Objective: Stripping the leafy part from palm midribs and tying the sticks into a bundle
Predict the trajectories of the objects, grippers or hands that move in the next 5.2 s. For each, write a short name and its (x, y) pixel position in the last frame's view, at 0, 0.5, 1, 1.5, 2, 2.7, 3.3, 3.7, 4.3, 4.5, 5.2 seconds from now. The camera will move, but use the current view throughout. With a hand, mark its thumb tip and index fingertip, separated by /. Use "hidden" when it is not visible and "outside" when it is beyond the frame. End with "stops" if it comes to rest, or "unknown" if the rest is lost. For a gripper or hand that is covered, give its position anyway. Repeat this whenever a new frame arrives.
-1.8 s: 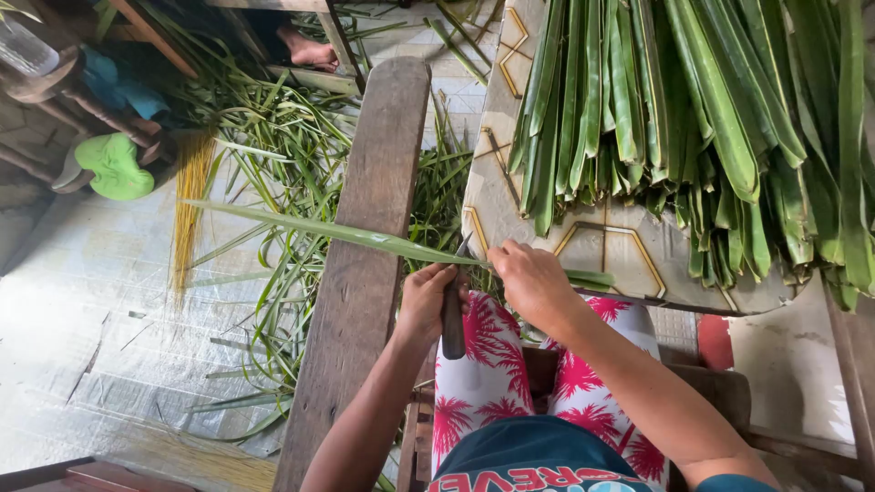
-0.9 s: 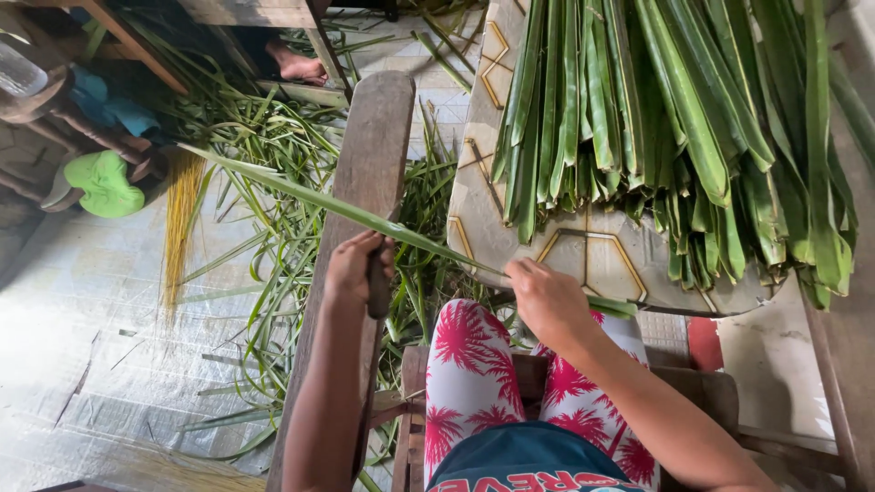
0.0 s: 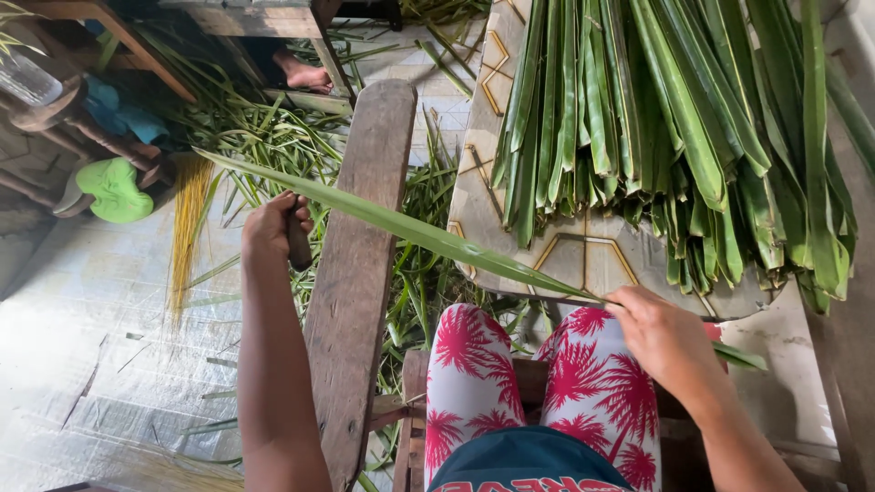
small knife with dark handle: (295, 230) (236, 231) (387, 294) (452, 305) (409, 300) (317, 210) (393, 241) (460, 290) (440, 290) (440, 297) (427, 288)
long green palm leaf: (451, 247) (512, 252) (446, 238) (407, 263) (427, 281) hidden hidden hidden hidden hidden hidden
thin palm midrib stick: hidden hidden hidden (468, 261) (491, 236) (507, 247) (498, 284) (505, 292) (484, 264) (476, 264) (461, 254)
left hand: (297, 196)/(293, 193) (237, 194)/(238, 196) (414, 272)/(415, 237) (483, 285)/(482, 264) (432, 270)/(432, 249) (302, 167)/(319, 182) (401, 206)/(404, 211) (486, 264)/(479, 281) (443, 254)/(450, 242) (443, 262)/(450, 249) (432, 259)/(438, 242)
right hand: (614, 312)/(610, 310) (701, 323)/(695, 311) (595, 307)/(589, 289) (510, 307)/(499, 310) (554, 308)/(545, 305) (576, 321)/(567, 320) (600, 367)/(589, 366) (544, 324)/(540, 325) (484, 266)/(483, 262) (483, 279)/(481, 276) (453, 258)/(453, 256)

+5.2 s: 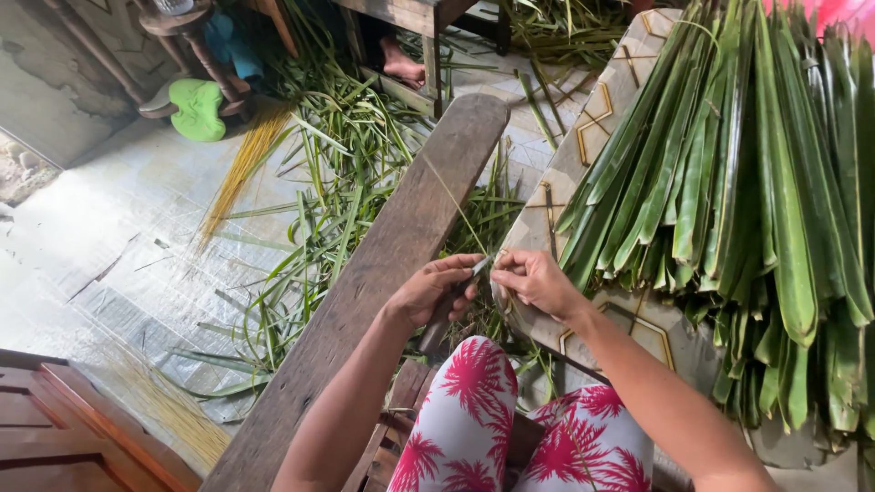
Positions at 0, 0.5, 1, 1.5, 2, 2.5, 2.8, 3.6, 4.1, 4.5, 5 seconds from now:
small knife with dark handle: (455, 298) (466, 303) (460, 302) (444, 281) (415, 266) (375, 250) (338, 241) (472, 301) (472, 298) (471, 295) (440, 268)
left hand: (470, 272)/(481, 258) (486, 280)/(495, 270) (483, 276)/(488, 266) (460, 254)/(464, 243) (430, 233)/(435, 222) (379, 216)/(383, 205) (332, 211)/(331, 201) (492, 273)/(502, 258) (492, 269)/(498, 260) (489, 266)/(495, 256) (449, 236)/(454, 225)
right hand: (492, 278)/(492, 276) (498, 285)/(498, 281) (499, 286)/(498, 281) (498, 286)/(497, 280) (499, 287)/(496, 283) (498, 291)/(495, 287) (497, 289)/(495, 287) (501, 272)/(499, 273) (508, 266)/(506, 271) (506, 266)/(505, 270) (500, 276)/(497, 281)

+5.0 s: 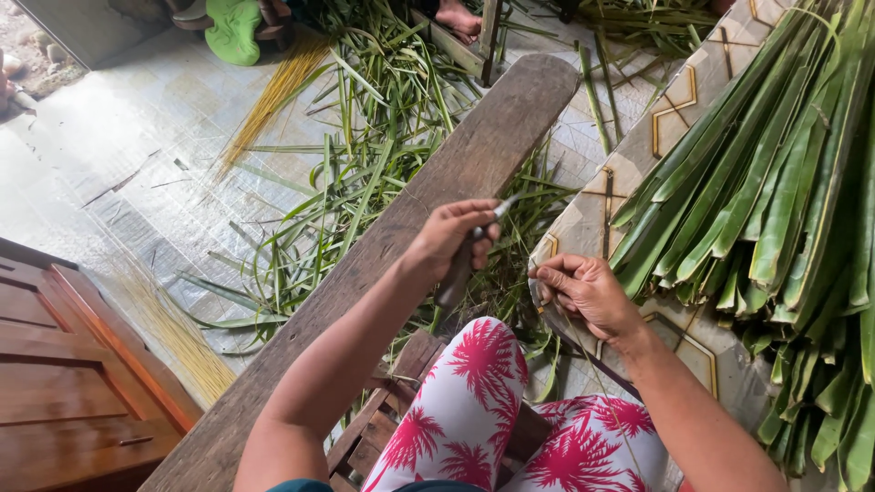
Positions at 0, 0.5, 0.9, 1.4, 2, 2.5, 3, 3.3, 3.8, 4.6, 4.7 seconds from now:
small knife with dark handle: (472, 247) (430, 220) (381, 191) (482, 267) (460, 243) (389, 196) (488, 276) (484, 271) (432, 226) (392, 203) (446, 245)
thin palm midrib stick: (533, 268) (526, 274) (524, 279) (545, 256) (531, 263) (525, 272) (545, 251) (538, 256) (527, 260) (532, 260) (541, 258)
left hand: (489, 214)/(496, 203) (445, 183)/(450, 172) (383, 156)/(389, 145) (508, 241)/(521, 227) (480, 212)/(491, 196) (395, 158)/(401, 142) (518, 246)/(529, 232) (512, 243)/(524, 231) (450, 191)/(460, 177) (405, 162)/(410, 148) (472, 204)/(482, 192)
right hand: (537, 268)/(532, 272) (536, 277)/(529, 280) (532, 287)/(527, 291) (549, 255)/(544, 254) (535, 269)/(529, 268) (530, 284)/(526, 281) (544, 259)/(547, 254) (526, 267)/(527, 263) (529, 272)/(529, 269) (535, 268)/(530, 269) (541, 258)/(532, 261)

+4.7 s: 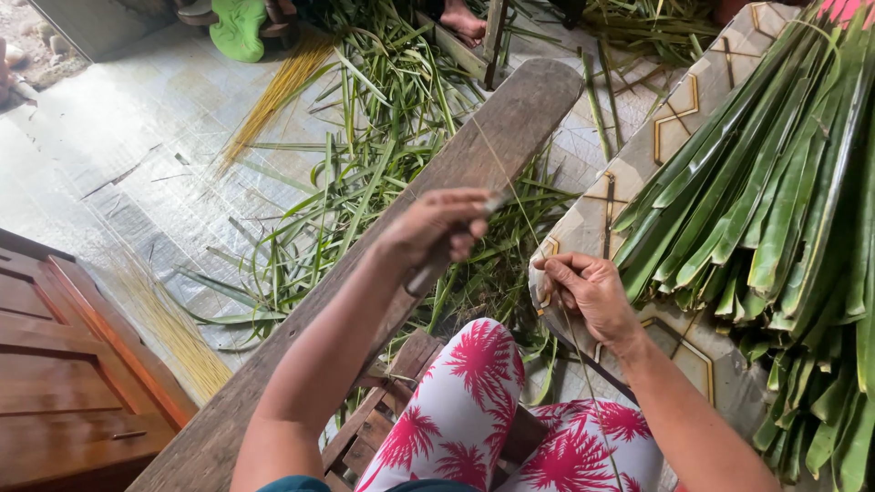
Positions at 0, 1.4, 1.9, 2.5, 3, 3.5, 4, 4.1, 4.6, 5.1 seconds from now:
small knife with dark handle: (448, 246) (433, 224) (360, 186) (494, 284) (426, 211) (496, 285) (495, 282) (498, 287) (497, 284) (473, 250)
thin palm midrib stick: (543, 261) (530, 264) (526, 273) (545, 259) (530, 267) (546, 259) stops
left hand: (476, 206)/(486, 194) (453, 189)/(464, 174) (362, 149)/(366, 132) (524, 258)/(539, 245) (434, 172)/(440, 151) (525, 261)/(539, 249) (527, 259)/(539, 248) (530, 262)/(539, 252) (528, 258)/(535, 251) (493, 217)/(502, 209)
right hand: (543, 261)/(534, 264) (539, 272)/(532, 276) (536, 283)/(528, 286) (542, 260)/(537, 263) (535, 274)/(531, 272) (548, 259)/(544, 262) (538, 262)/(536, 260) (544, 262)/(542, 263) (542, 260)/(538, 262) (534, 266)/(531, 267)

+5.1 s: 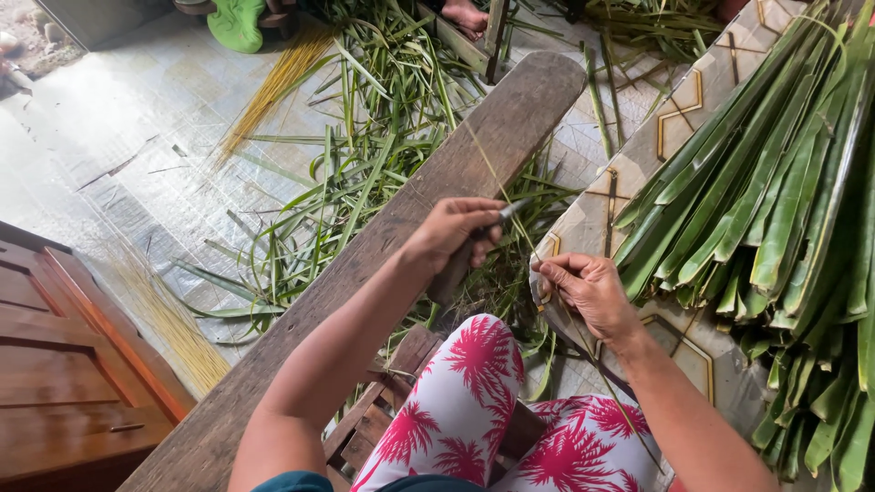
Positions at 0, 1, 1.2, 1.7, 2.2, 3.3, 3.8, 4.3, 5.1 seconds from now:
small knife with dark handle: (473, 247) (434, 216) (488, 269) (492, 274) (480, 256) (421, 215) (496, 278) (499, 283) (490, 275)
left hand: (494, 214)/(503, 206) (449, 178)/(454, 162) (516, 240)/(527, 228) (523, 248)/(535, 237) (505, 224)/(515, 214) (437, 167)/(440, 156) (525, 252)/(537, 243) (530, 258)/(543, 246) (522, 246)/(534, 236)

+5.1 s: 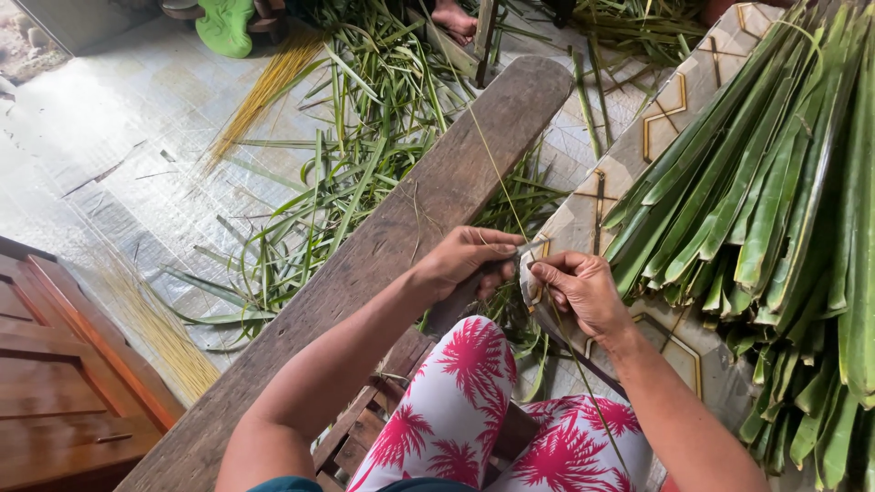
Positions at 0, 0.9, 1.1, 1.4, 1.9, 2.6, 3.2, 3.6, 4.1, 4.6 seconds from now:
small knife with dark handle: (481, 277) (446, 246) (486, 283) (478, 272) (415, 204) (474, 273) (438, 235) (398, 201) (378, 198) (481, 270)
left hand: (513, 248)/(524, 239) (466, 202)/(477, 187) (518, 257)/(528, 244) (506, 242)/(516, 231) (416, 167)/(418, 149) (504, 242)/(515, 231) (461, 197)/(470, 184) (405, 160)/(411, 145) (373, 141)/(378, 144) (519, 250)/(513, 251)
right hand: (532, 265)/(534, 266) (532, 265)/(531, 266) (534, 259)/(535, 261) (526, 267)/(527, 266) (519, 278)/(522, 275) (530, 265)/(529, 268) (524, 273)/(523, 271) (519, 283)/(519, 283) (525, 271)/(525, 272) (519, 276)/(522, 270)

